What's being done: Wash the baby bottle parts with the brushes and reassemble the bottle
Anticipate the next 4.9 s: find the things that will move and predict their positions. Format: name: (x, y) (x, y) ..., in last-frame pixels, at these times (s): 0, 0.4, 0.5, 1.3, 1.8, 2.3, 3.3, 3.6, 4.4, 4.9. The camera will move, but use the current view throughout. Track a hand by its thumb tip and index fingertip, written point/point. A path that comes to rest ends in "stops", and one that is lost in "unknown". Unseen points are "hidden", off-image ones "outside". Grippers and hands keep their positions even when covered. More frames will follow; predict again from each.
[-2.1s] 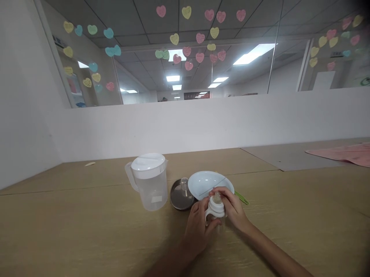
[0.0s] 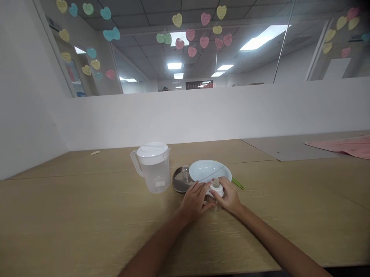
baby bottle with white handles: (214, 199) (213, 200) (213, 199) (214, 199) (213, 199) (214, 199) (214, 199) (213, 199) (216, 192) (211, 192)
clear bottle cap: (186, 174) (186, 174) (186, 174) (186, 174) (185, 175) (186, 176) (185, 179) (184, 179) (218, 178) (214, 180)
left hand: (214, 201)/(210, 182) (186, 182)/(185, 184) (188, 184)/(187, 188) (185, 192)/(189, 176) (185, 192)/(189, 176) (186, 192)/(188, 181) (187, 191)/(187, 179) (187, 190)/(187, 179) (218, 188)/(220, 172) (215, 190)/(213, 175)
right hand: (212, 189)/(212, 184) (213, 189)/(212, 184) (213, 189)/(212, 184) (213, 189)/(213, 185) (212, 188)/(213, 185) (212, 189)/(212, 185) (212, 189)/(212, 184) (212, 189)/(212, 184) (213, 190)/(219, 174) (210, 190)/(218, 174)

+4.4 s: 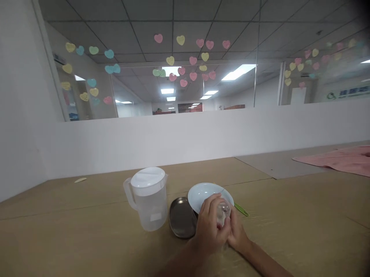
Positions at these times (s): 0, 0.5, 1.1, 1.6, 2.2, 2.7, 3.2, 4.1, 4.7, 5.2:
baby bottle with white handles: (223, 225) (217, 225) (217, 226) (216, 225) (217, 226) (217, 226) (216, 226) (216, 230) (218, 231) (218, 233)
clear bottle cap: (223, 209) (219, 210) (219, 210) (219, 211) (219, 212) (220, 212) (218, 212) (219, 214) (221, 216) (221, 218)
left hand: (225, 220)/(225, 201) (221, 222)/(216, 203) (217, 225)/(213, 202) (218, 225)/(212, 203) (217, 226)/(212, 204) (219, 227)/(213, 204) (219, 228)/(215, 204) (220, 233)/(209, 204) (224, 240)/(211, 207) (224, 240)/(211, 206)
right hand: (219, 223)/(223, 201) (215, 222)/(221, 202) (214, 220)/(221, 201) (214, 220)/(221, 202) (215, 220)/(221, 202) (215, 219)/(220, 201) (215, 220)/(215, 205) (218, 223)/(217, 208) (219, 223)/(219, 216) (222, 218)/(220, 220)

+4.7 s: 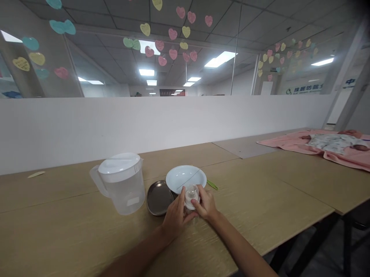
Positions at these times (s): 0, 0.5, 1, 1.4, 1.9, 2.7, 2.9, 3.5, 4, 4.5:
clear bottle cap: (192, 194) (193, 196) (200, 188) (205, 189) (198, 180) (182, 185) stops
left hand: (196, 214)/(185, 188) (196, 213)/(186, 188) (197, 213)/(192, 191) (198, 213)/(192, 191) (197, 213)/(191, 191) (195, 213)/(189, 192) (195, 212)/(189, 190) (196, 214)/(197, 194) (196, 216)/(196, 200) (196, 216)/(193, 186)
right hand: (192, 200)/(193, 195) (194, 196)/(194, 198) (200, 197)/(200, 182) (201, 195)/(209, 180) (201, 186)/(200, 178) (189, 199)/(191, 194) (193, 198)/(191, 192) (196, 199)/(190, 189) (196, 199)/(195, 184) (201, 191)/(199, 181)

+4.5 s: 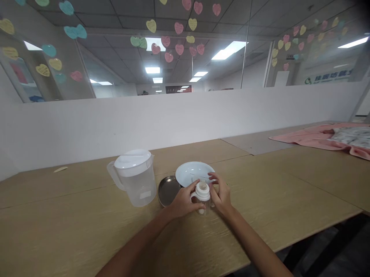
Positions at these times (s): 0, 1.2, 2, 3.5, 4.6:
bottle nipple with white screw ring: (202, 189) (208, 176) (209, 161) (207, 168) (209, 168)
right hand: (211, 186)/(209, 176) (207, 182)/(212, 171) (207, 162)/(213, 160) (205, 170)/(208, 165) (207, 171)/(207, 164)

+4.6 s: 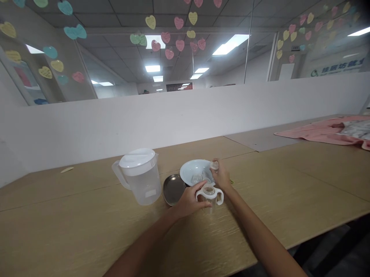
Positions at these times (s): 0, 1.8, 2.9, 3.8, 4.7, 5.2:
bottle nipple with white screw ring: (214, 165) (209, 175) (207, 178) stops
translucent pitcher with white lid: (142, 176) (141, 176) (159, 166) (166, 168) (142, 175) (147, 176)
left hand: (213, 206)/(208, 182) (117, 150)/(124, 153) (176, 174)/(159, 144) (179, 180)/(162, 142) (146, 155)/(109, 154) (152, 157)/(115, 151)
right hand: (211, 168)/(211, 161) (210, 177)/(208, 174) (229, 173)/(228, 174) (229, 173)/(227, 175) unknown

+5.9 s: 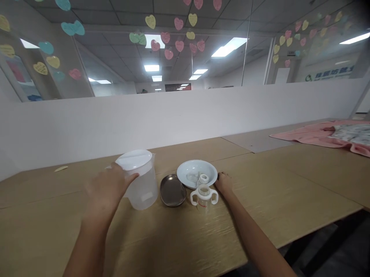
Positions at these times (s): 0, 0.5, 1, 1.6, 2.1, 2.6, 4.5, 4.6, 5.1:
clear bottle cap: (192, 177) (194, 178) (196, 179) (192, 172) (189, 165) (188, 151) hidden hidden (167, 183)
yellow sponge brush with green handle: hidden (219, 163) (220, 163) (220, 164) (223, 157) (211, 163) (214, 160) (213, 160) (211, 161)
left hand: (140, 173)/(123, 172) (198, 170)/(198, 170) (194, 176)/(199, 176) (198, 182)/(194, 184) (195, 173)/(195, 166) (191, 152)/(191, 151) unknown
right hand: (216, 177)/(216, 178) (221, 171)/(219, 171) (221, 170)/(219, 170) (222, 169)/(219, 170) (224, 168)/(223, 168) (217, 173)/(215, 173) (220, 170)/(221, 176) stops

